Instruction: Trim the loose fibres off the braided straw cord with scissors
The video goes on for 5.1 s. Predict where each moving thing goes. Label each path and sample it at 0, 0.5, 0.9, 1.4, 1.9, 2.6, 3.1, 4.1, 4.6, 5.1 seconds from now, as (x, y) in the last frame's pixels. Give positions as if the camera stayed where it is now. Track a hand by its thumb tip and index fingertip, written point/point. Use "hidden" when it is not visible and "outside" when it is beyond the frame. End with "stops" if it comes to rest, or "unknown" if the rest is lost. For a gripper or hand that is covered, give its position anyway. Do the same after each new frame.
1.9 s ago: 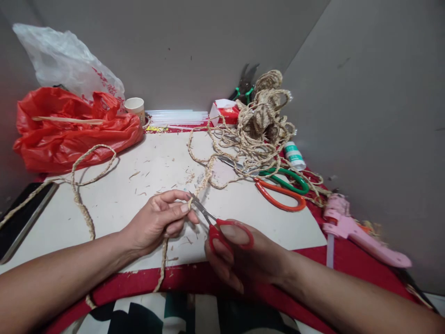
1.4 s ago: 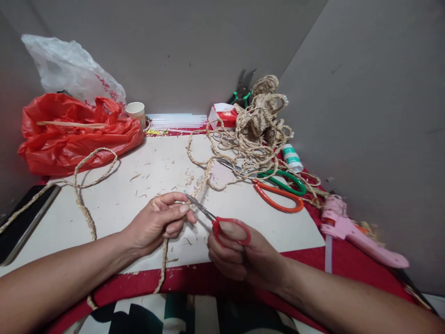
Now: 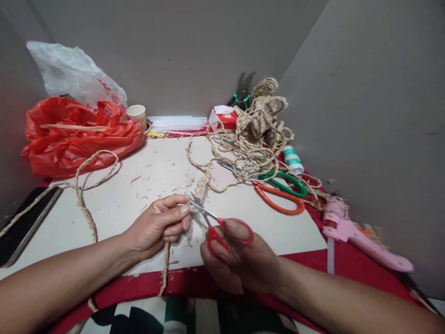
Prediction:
small red-handled scissors: (215, 223) (220, 222) (225, 223) (220, 225) (219, 225) (221, 223) (225, 224) (221, 226) (220, 227) (214, 225)
right hand: (221, 217)/(227, 259) (226, 221)/(243, 248) (236, 224)/(248, 262) (230, 227)/(242, 261) (228, 225)/(242, 262) (226, 222)/(245, 251) (238, 228)/(249, 261) (233, 224)/(248, 259) (234, 225)/(249, 261) (213, 239)/(230, 243)

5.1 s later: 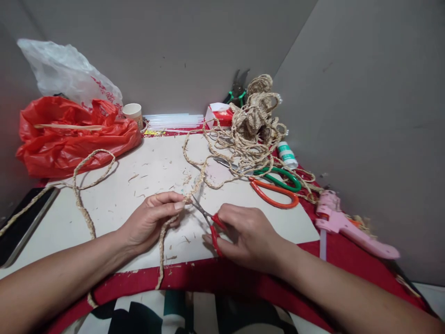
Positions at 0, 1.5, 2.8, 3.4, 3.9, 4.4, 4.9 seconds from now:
left hand: (186, 208)/(185, 203) (188, 209)/(186, 210) (192, 213)/(187, 213) (191, 212)/(187, 209) stops
right hand: (209, 234)/(226, 237) (214, 227)/(227, 235) (216, 225)/(228, 234) (215, 225)/(225, 220) (214, 228)/(226, 232) (216, 225)/(230, 233) (214, 225)/(224, 226)

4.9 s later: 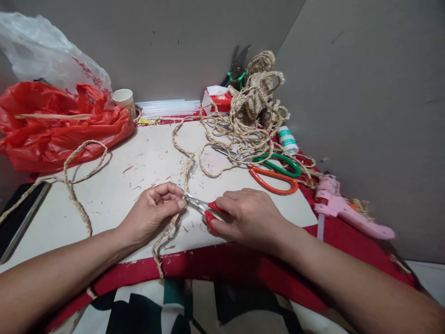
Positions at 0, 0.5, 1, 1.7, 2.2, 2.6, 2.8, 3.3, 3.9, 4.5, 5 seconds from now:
small red-handled scissors: (207, 209) (209, 207) (209, 210) (222, 188) (215, 200) (207, 235) (202, 251) (196, 243) (223, 184) (219, 184) (234, 178)
braided straw cord: (185, 198) (184, 196) (184, 198) (180, 193) (177, 191) (173, 190) (173, 190) (175, 190) (188, 199) (200, 214) (200, 213)
left hand: (188, 201)/(184, 198) (185, 199)/(184, 198) (187, 201)/(183, 199) (182, 194)/(180, 191) (178, 192)/(175, 187) (176, 188)/(171, 182) (176, 189)/(172, 182) (177, 189)/(172, 183) (185, 207)/(189, 198) (202, 225)/(201, 219) (200, 220)/(197, 220)
right hand: (211, 215)/(222, 214) (213, 214)/(225, 220) (215, 215)/(228, 220) (211, 201)/(235, 210) (205, 213)/(220, 224) (207, 261)/(231, 260) (204, 276)/(226, 284) (190, 251)/(217, 284) (222, 190)/(216, 213) (212, 195)/(197, 204) (227, 185)/(208, 192)

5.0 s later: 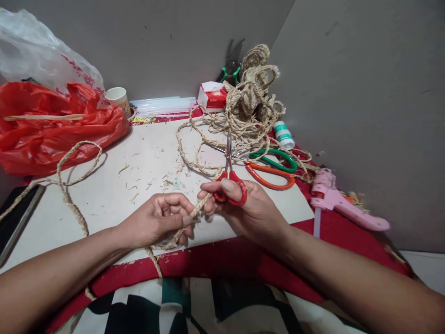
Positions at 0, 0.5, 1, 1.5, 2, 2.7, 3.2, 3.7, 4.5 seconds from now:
small red-handled scissors: (229, 175) (224, 179) (209, 206) (204, 205) (204, 209) (202, 209) (205, 206) (212, 194) (207, 203)
braided straw cord: (196, 212) (191, 201) (179, 191) (179, 193) (180, 196) (182, 199) (182, 199) (176, 196) (178, 194)
left hand: (196, 219)/(194, 218) (190, 208)/(188, 207) (180, 195)/(180, 196) (179, 197)/(178, 196) (184, 199)/(180, 197) (185, 204)/(180, 203) (185, 202)/(181, 201) (180, 200)/(185, 191) (179, 196)/(181, 190)
right hand: (222, 182)/(203, 190) (216, 189)/(198, 196) (205, 219)/(217, 223) (209, 211)/(218, 208) (207, 211)/(219, 215) (208, 212)/(218, 214) (210, 208)/(226, 221) (207, 205)/(225, 216) (207, 210)/(222, 218)

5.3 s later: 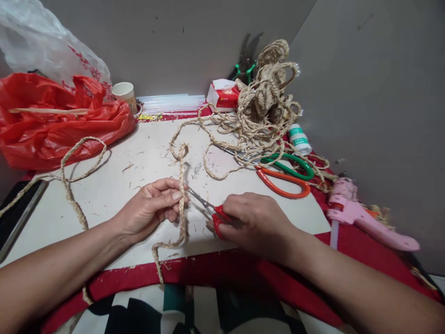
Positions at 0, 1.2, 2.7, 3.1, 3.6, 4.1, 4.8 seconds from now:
small red-handled scissors: (215, 212) (212, 226) (215, 222) (215, 216) (237, 182) (239, 174) (246, 182)
braided straw cord: (182, 195) (184, 204) (182, 203) (183, 207) (199, 211) (205, 225) (189, 205)
left hand: (185, 196)/(184, 192) (185, 213)/(181, 202) (187, 213)/(185, 202) (189, 215)/(195, 207) (198, 235)/(205, 243) (210, 244)/(215, 245) (193, 208)/(193, 206)
right hand: (218, 218)/(233, 226) (216, 238)/(234, 242) (217, 231)/(236, 239) (218, 224)/(236, 233) (231, 186)/(213, 189) (223, 187)/(224, 186) (222, 194)/(227, 188)

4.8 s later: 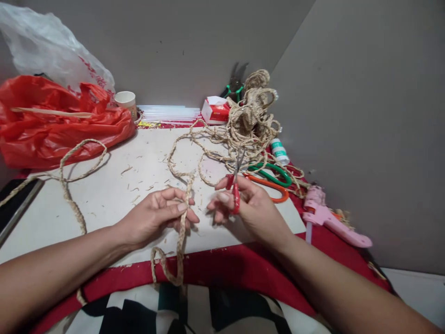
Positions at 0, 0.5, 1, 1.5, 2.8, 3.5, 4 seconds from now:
small red-handled scissors: (234, 185) (207, 214) (204, 218) (203, 221) (207, 223) stops
left hand: (189, 207)/(189, 205) (183, 200)/(181, 196) (183, 205)/(178, 196) (183, 206)/(178, 194) (184, 209)/(176, 197) (188, 210)/(179, 200) (185, 214)/(179, 205)
right hand: (215, 194)/(219, 190) (205, 229)/(218, 230) (206, 230)/(220, 235) (209, 233)/(218, 241) (214, 238)/(231, 242) (215, 235)/(229, 244) (215, 233)/(230, 244)

